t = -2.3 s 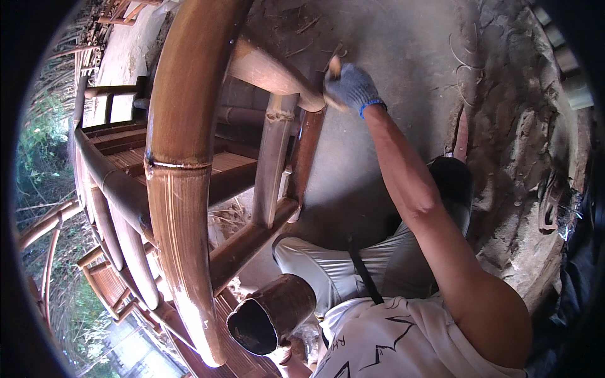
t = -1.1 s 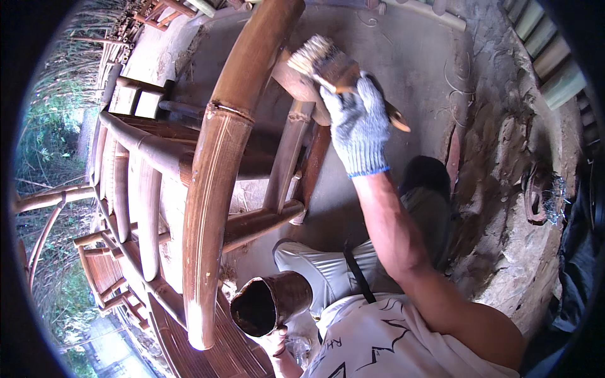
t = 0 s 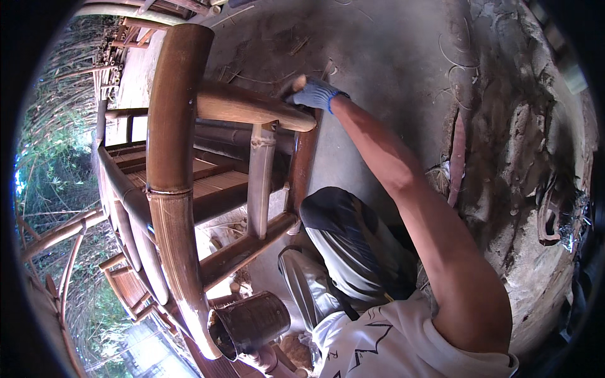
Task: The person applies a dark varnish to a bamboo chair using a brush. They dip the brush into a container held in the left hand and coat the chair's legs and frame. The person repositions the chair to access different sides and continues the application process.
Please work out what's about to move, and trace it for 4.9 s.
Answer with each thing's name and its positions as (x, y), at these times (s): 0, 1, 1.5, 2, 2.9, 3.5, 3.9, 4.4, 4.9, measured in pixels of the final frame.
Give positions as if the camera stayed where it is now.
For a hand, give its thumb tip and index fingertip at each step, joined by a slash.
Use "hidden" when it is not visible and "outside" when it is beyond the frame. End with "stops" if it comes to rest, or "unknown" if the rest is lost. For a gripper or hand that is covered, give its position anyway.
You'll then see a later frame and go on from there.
wooden-handled paintbrush: (294, 87) (273, 154) (273, 152) (270, 231) (316, 138) (291, 202) (286, 179) (296, 188) (298, 198)
metal varnish can: (250, 324) (268, 314) (267, 312) (261, 317) hidden hidden hidden hidden hidden
left hand: (248, 341)/(229, 323) (275, 341)/(246, 318) (275, 336)/(249, 320) (269, 341)/(242, 321) unknown
right hand: (291, 97)/(295, 97) (287, 164)/(269, 162) (288, 158)/(266, 157) (269, 234)/(267, 231) (325, 135)/(321, 135) (289, 198)/(288, 195) (283, 175)/(285, 169) (296, 183)/(296, 177) (293, 197)/(293, 195)

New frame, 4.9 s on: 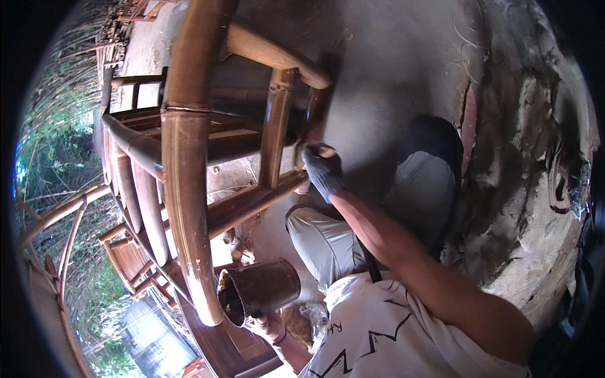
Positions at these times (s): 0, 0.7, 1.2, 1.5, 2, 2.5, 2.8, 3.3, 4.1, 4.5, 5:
wooden-handled paintbrush: (310, 153) (255, 156) (252, 143) (261, 138) (252, 166) (260, 70) (249, 132) (295, 109) (305, 209) (307, 205) (314, 179)
metal varnish can: hidden hidden hidden hidden (270, 285) (257, 292) (262, 284) (267, 282) (276, 277) stops
right hand: (305, 151)/(305, 150) (249, 154)/(248, 144) (251, 142)/(250, 135) (255, 137)/(257, 129) (261, 169)/(247, 175) (279, 70)/(272, 65) (245, 119)/(241, 122) (294, 105)/(293, 103) (307, 214)/(301, 208) (316, 207)/(306, 203) (318, 177)/(318, 173)

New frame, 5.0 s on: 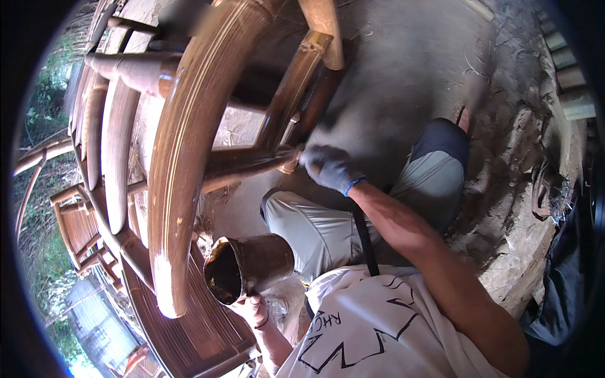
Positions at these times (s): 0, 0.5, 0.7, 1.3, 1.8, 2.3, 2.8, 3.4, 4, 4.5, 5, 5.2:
wooden-handled paintbrush: (307, 159) (365, 67) (347, 104) (317, 168) (293, 178) (279, 216) (282, 191) (285, 186) (348, 130) (305, 265) (315, 225) (325, 223)
metal varnish can: (249, 267) (250, 268) (250, 271) (246, 281) (248, 274) (244, 283) (240, 284) (241, 288) (268, 263) (318, 232) (328, 232) (335, 224)
left hand: (255, 299)/(220, 274) (252, 301)/(221, 276) (253, 303)/(219, 279) (253, 314)/(217, 291) (263, 302)/(223, 280) (267, 307)/(230, 279) (266, 306)/(224, 275) (266, 310)/(225, 281) (295, 291)/(241, 248) (342, 266)/(277, 206) (348, 267)/(286, 202) (354, 263)/(291, 194)
right hand: (312, 157)/(312, 153) (383, 62)/(374, 58) (362, 97)/(354, 92) (313, 164)/(314, 164) (298, 171)/(298, 166) (281, 228)/(276, 231) (286, 208)/(267, 203) (286, 185)/(281, 184) (369, 155)/(354, 124) (320, 277)/(280, 266) (322, 241)/(304, 222) (330, 243)/(306, 221)

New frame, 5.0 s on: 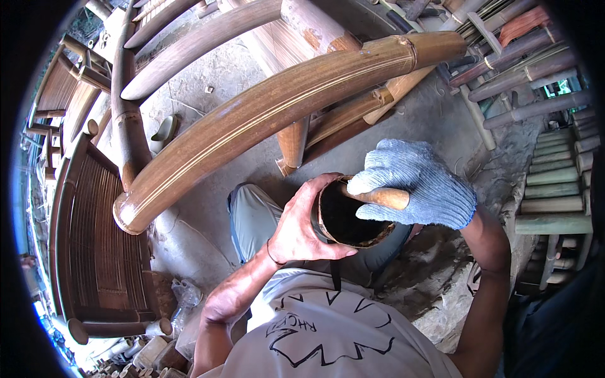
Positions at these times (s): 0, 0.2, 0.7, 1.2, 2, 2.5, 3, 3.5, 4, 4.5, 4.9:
wooden-handled paintbrush: (371, 195) (393, 189) (480, 166) (498, 84) (130, 22) (128, 94) (165, 23) outside (174, 3) (130, 81) outside
metal varnish can: (354, 214) (363, 209) (442, 212) hidden (36, 260) (66, 305) (51, 268) (75, 248) (61, 241) (54, 256) (56, 275)
left hand: (349, 251)/(335, 176) (358, 248)/(344, 173) (436, 275)/(404, 148) unknown
right hand: (367, 209)/(363, 189) (384, 207)/(383, 183) (509, 156)/(483, 144) (509, 66)/(482, 66) (125, 27)/(129, 29) (114, 106)/(132, 99) (159, 16)/(170, 16) (186, 0)/(196, 0) outside (135, 78)/(127, 91) outside

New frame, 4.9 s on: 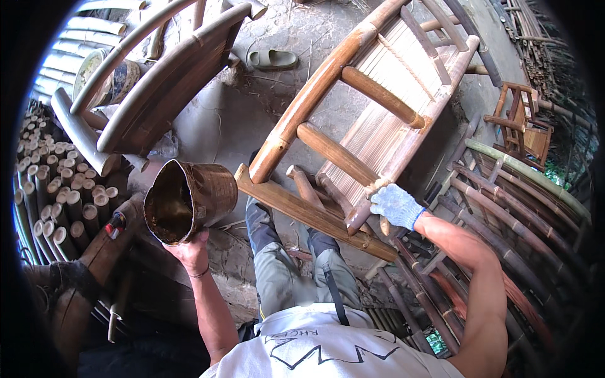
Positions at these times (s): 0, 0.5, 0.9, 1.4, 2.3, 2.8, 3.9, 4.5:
wooden-handled paintbrush: (381, 203) (338, 120) (374, 139) (282, 148) (354, 228) (283, 177) (401, 166) (406, 121)
metal varnish can: (189, 199) (186, 214) (189, 202) (189, 195) (214, 249) (208, 281) (221, 265) (223, 259)
left hand: (203, 231)/(166, 206) (201, 245)/(165, 220) (198, 233)/(168, 208) (194, 227)/(165, 198) (223, 277)/(196, 255) (225, 307)/(185, 286) (238, 291)/(203, 267) (239, 284)/(203, 264)
right hand: (380, 212)/(380, 211) (336, 109)/(334, 115) (365, 124)/(366, 134) (275, 156)/(268, 147) (356, 232)/(353, 225) (280, 180)/(277, 176) (402, 162)/(407, 162) (408, 124)/(408, 123)

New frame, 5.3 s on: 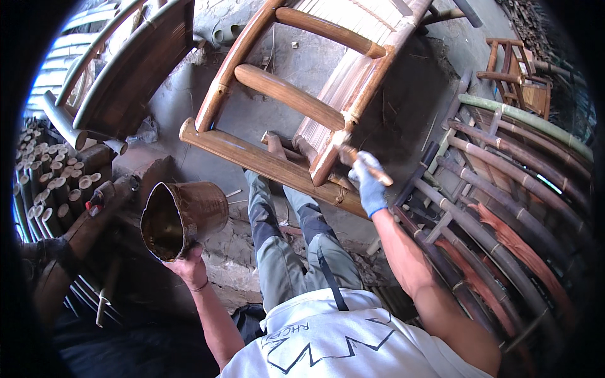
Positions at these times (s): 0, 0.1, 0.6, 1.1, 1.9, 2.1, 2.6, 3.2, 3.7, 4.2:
wooden-handled paintbrush: (357, 159) (341, 178) (326, 155) (354, 149) (368, 186) (410, 211) (483, 284) (489, 320) (487, 307) (501, 289)
metal varnish can: (183, 218) (187, 221) (203, 237) (202, 236) (204, 231) (212, 237) (374, 296) (467, 309) (472, 301) (476, 285)
left hand: (195, 247)/(159, 225) (197, 251)/(166, 227) (218, 268)/(175, 241) (212, 270)/(177, 242) (211, 270)/(175, 240) (222, 273)/(192, 241) (367, 321)/(356, 269) (455, 325)/(475, 292) (459, 316)/(479, 286) (465, 301)/(480, 268)
right hand: (357, 162)/(358, 156) (340, 183)/(340, 174) (320, 160)/(319, 159) (351, 154)/(350, 147) (370, 182)/(368, 188) (409, 207)/(410, 210) (484, 294)/(491, 284) (481, 323)/(491, 321) (480, 310)/(488, 305) (504, 289)/(507, 281)

